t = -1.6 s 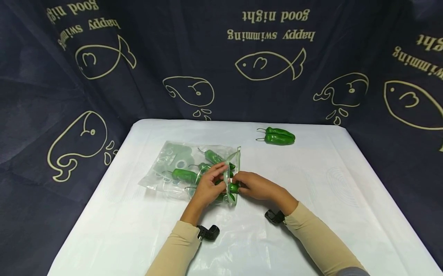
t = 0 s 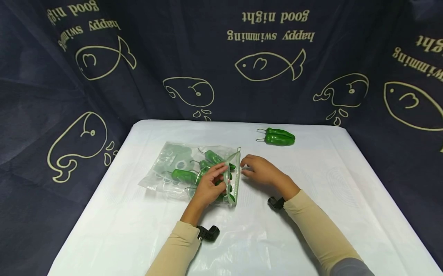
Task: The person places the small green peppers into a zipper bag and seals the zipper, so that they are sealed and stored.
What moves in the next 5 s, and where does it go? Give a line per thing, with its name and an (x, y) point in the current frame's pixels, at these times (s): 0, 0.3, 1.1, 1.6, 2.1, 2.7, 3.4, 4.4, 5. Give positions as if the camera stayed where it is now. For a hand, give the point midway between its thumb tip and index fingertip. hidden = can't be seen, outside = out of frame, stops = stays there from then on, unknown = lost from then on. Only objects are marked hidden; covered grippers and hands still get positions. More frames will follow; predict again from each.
small green pepper: (279, 140) (279, 140) (278, 141) (278, 141) (277, 142) (276, 145) (275, 146) (275, 147) (275, 151)
right hand: (242, 171) (255, 158) (279, 142) (278, 143) (278, 143) (278, 145) (278, 147) (278, 148) (276, 152)

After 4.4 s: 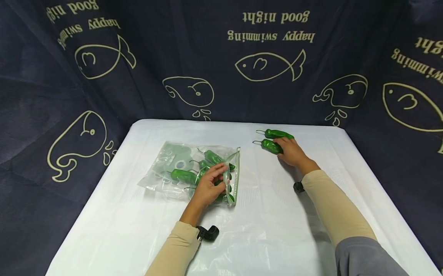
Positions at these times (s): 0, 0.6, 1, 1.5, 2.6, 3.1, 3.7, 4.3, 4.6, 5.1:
small green pepper: (275, 147) (274, 151) (273, 153) (266, 155) (265, 168) (263, 173) (253, 180) (249, 183) (246, 183) (244, 184)
right hand: (277, 148) (275, 152) (277, 153) (270, 157) (269, 171) (268, 177) (258, 183) (253, 187) (252, 186) (249, 187)

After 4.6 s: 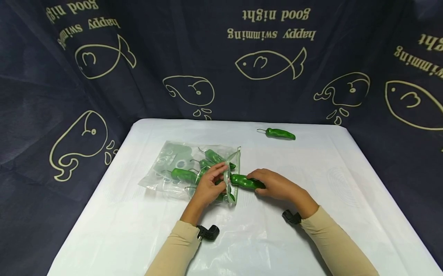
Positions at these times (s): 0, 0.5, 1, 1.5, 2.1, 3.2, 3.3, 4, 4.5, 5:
small green pepper: (246, 182) (244, 184) (241, 183) (238, 184) (237, 183) (231, 182) (230, 182) (225, 180) (223, 179) (220, 178)
right hand: (252, 186) (249, 187) (243, 186) (241, 185) (240, 184) (237, 184) stops

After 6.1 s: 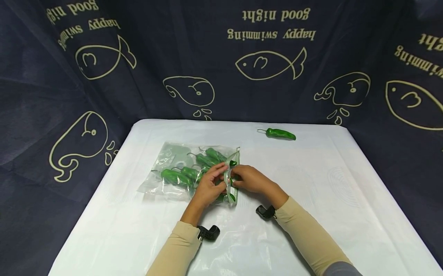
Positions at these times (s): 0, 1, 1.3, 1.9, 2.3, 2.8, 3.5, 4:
right hand: (232, 183) (239, 171) (249, 158) (278, 138) (281, 133) (280, 133) (281, 135) (277, 142)

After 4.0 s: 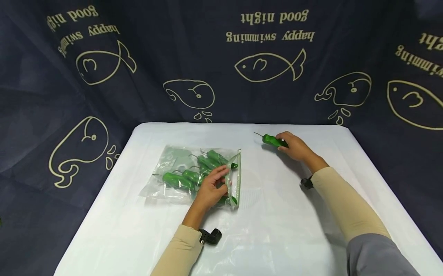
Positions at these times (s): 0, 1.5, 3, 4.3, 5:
small green pepper: (276, 142) (266, 174) (246, 192) (239, 190) (237, 189)
right hand: (278, 143) (268, 178) (246, 196) (241, 193) (241, 190)

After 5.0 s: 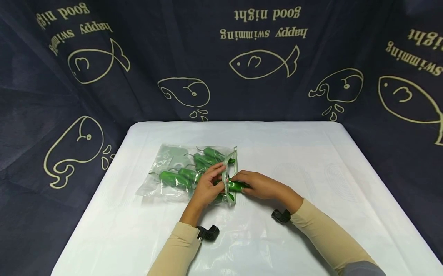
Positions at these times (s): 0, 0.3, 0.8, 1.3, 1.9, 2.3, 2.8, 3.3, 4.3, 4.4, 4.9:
small green pepper: (233, 186) (232, 185) (232, 185) (233, 185) (232, 185) (228, 184) (223, 182) (219, 180) (214, 178) stops
right hand: (237, 187) (236, 186) (238, 186) (241, 186) (242, 187) (238, 186) (233, 184) (232, 185) (231, 182) (232, 182) (237, 165)

